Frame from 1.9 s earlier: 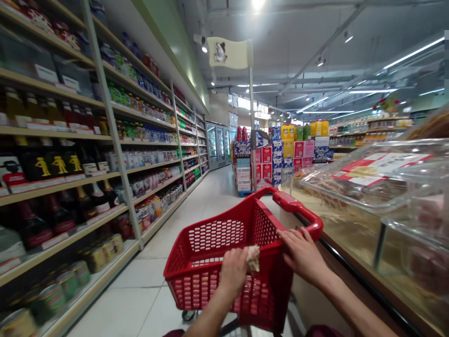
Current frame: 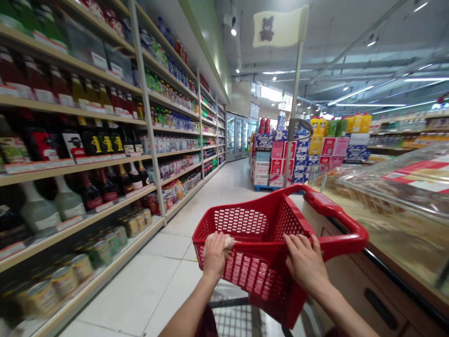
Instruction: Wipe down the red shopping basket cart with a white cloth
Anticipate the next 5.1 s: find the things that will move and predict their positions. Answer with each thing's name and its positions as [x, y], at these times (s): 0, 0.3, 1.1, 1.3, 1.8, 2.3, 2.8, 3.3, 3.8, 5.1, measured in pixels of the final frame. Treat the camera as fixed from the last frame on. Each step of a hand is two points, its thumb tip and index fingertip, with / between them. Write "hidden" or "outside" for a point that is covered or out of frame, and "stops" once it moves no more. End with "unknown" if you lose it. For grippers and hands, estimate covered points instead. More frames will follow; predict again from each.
red shopping basket cart: [258, 251] [257, 245] [255, 241] [255, 240] [258, 243] [259, 247] [261, 246] [265, 242] [267, 248] [273, 245]
white cloth: [228, 243] [236, 243] [259, 240] [294, 241] [259, 242] [219, 239] [206, 232] [257, 249] [276, 313] [343, 271]
right hand: [293, 253]/[284, 236] [308, 243]/[301, 231] [302, 240]/[295, 226] [303, 240]/[296, 225] [307, 242]/[300, 228] [307, 244]/[302, 236] [310, 247]/[304, 238] [318, 245]/[312, 239] [323, 246]/[316, 240] [413, 251]/[384, 235]

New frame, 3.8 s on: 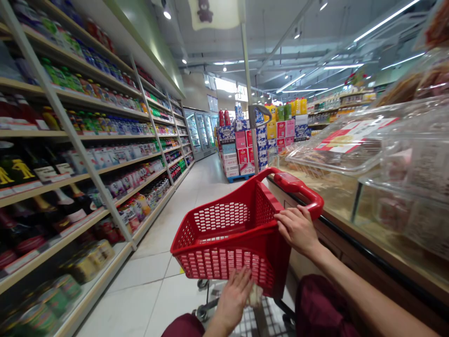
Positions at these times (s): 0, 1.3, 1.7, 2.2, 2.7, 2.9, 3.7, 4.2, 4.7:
red shopping basket cart: [235, 239] [236, 235] [233, 236] [227, 233] [222, 233] [221, 231] [223, 235] stops
white cloth: [253, 294] [296, 235] [250, 227] [228, 231] [244, 225] [242, 226] [229, 234] [210, 239] [222, 239]
left hand: [243, 276]/[255, 263] [303, 244]/[312, 235] [250, 230]/[256, 217] [228, 235]/[233, 221] [233, 232]/[238, 220] [235, 233]/[241, 220] [223, 241]/[229, 227] [206, 248]/[213, 231] [204, 249]/[213, 234]
right hand: [279, 219]/[274, 216] [334, 203]/[316, 196] [292, 207]/[285, 206] [279, 208]/[275, 207] [268, 212]/[264, 209] [271, 213]/[264, 208] [259, 220]/[253, 218] [251, 226]/[247, 222] [253, 227]/[247, 222]

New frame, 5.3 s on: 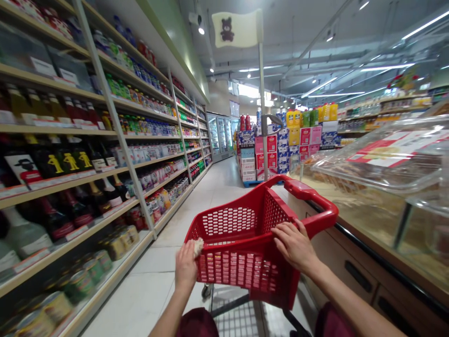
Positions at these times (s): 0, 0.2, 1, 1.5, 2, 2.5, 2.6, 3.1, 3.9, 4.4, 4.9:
red shopping basket cart: [247, 242] [247, 241] [250, 237] [250, 238] [248, 239] [253, 237] [252, 236] [248, 231] [251, 238] [256, 231] [255, 237]
white cloth: [197, 247] [230, 247] [237, 246] [230, 247] [232, 242] [224, 247] [225, 247] [258, 252] [228, 239] [253, 237] [285, 253]
left hand: [199, 255]/[206, 240] [211, 255]/[220, 241] [216, 252]/[225, 240] [216, 254]/[227, 240] [230, 248]/[238, 235] [218, 250]/[225, 242] [214, 252]/[221, 243] [249, 259]/[257, 247] [232, 242]/[231, 231] [249, 233]/[256, 231] [223, 266]/[226, 250]
right hand: [277, 237]/[270, 231] [279, 236]/[273, 231] [283, 236]/[277, 229] [285, 237]/[278, 229] [284, 236]/[276, 226] [284, 236]/[277, 228] [284, 231]/[277, 223] [263, 236]/[258, 228] [261, 234]/[258, 224] [250, 242]/[254, 229] [292, 263]/[285, 247]

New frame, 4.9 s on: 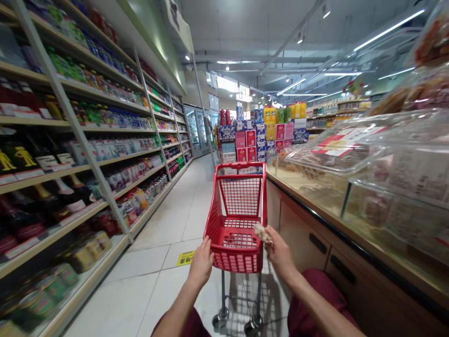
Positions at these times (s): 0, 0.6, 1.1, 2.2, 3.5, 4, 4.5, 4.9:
red shopping basket cart: [237, 225] [246, 217] [248, 217] [235, 215] stops
white cloth: [263, 234] [260, 239] [248, 243] [235, 234] [243, 259] [256, 230] [262, 233] [263, 239]
left hand: [208, 254]/[210, 241] [225, 255]/[234, 240] [232, 252]/[239, 235] [222, 253]/[230, 236] [210, 257]/[215, 235] [217, 258]/[225, 237] [222, 262]/[231, 241] [221, 266]/[231, 243]
right hand: [268, 241]/[263, 229] [262, 245]/[254, 235] [258, 246]/[250, 234] [248, 238]/[240, 231] [244, 262]/[235, 257] [264, 249]/[255, 240] [270, 247]/[262, 232] [270, 250]/[263, 234]

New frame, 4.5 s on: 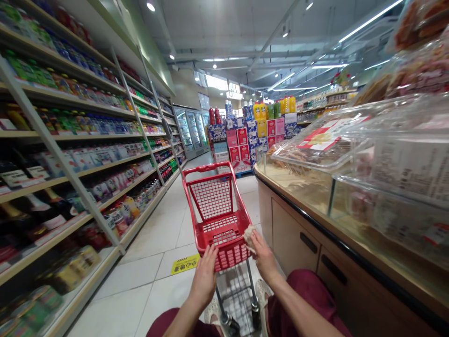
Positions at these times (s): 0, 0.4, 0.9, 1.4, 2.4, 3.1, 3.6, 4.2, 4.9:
white cloth: [250, 237] [251, 243] [224, 274] [216, 245] [248, 254] [237, 242] [224, 242] [247, 230] [233, 235]
left hand: [207, 273]/[217, 249] [206, 278]/[217, 251] [196, 283]/[203, 254] [197, 282]/[203, 254] [208, 275]/[218, 248] [197, 266]/[206, 247] [197, 269]/[206, 248] [196, 273]/[208, 250] [196, 279]/[208, 249]
right hand: [259, 252]/[249, 237] [260, 255]/[251, 238] [226, 270]/[216, 266] [226, 265]/[218, 259] [261, 259]/[248, 245] [236, 239]/[229, 232] [231, 238]/[227, 227] [245, 240]/[238, 232] [237, 248]/[229, 239]

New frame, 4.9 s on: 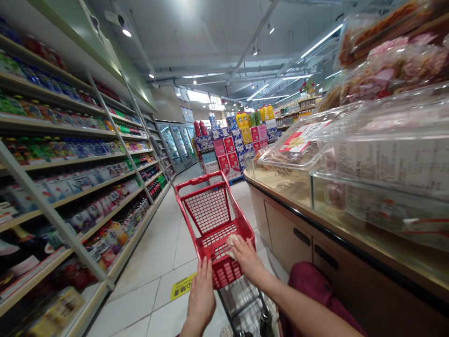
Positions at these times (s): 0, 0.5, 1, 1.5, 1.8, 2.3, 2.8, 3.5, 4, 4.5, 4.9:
white cloth: [232, 243] [241, 240] [209, 256] [228, 246] [232, 244] [244, 236] [227, 248] [229, 248] [248, 235] [226, 248] [223, 251]
left hand: [200, 296]/[209, 262] [194, 306]/[202, 269] [192, 303]/[201, 268] [203, 298]/[210, 265] [212, 292]/[219, 263] [217, 291]/[222, 262] [209, 295]/[214, 263] [208, 296]/[210, 264] [203, 296]/[208, 264] [209, 295]/[212, 263] [209, 296]/[214, 263]
right hand: [237, 256]/[229, 248] [238, 254]/[229, 244] [215, 268]/[208, 258] [232, 259]/[224, 249] [241, 253]/[233, 245] [245, 252]/[237, 242] [237, 259]/[228, 251] [241, 256]/[230, 248] [247, 251]/[239, 241] [237, 259]/[227, 251] [235, 260]/[223, 252]

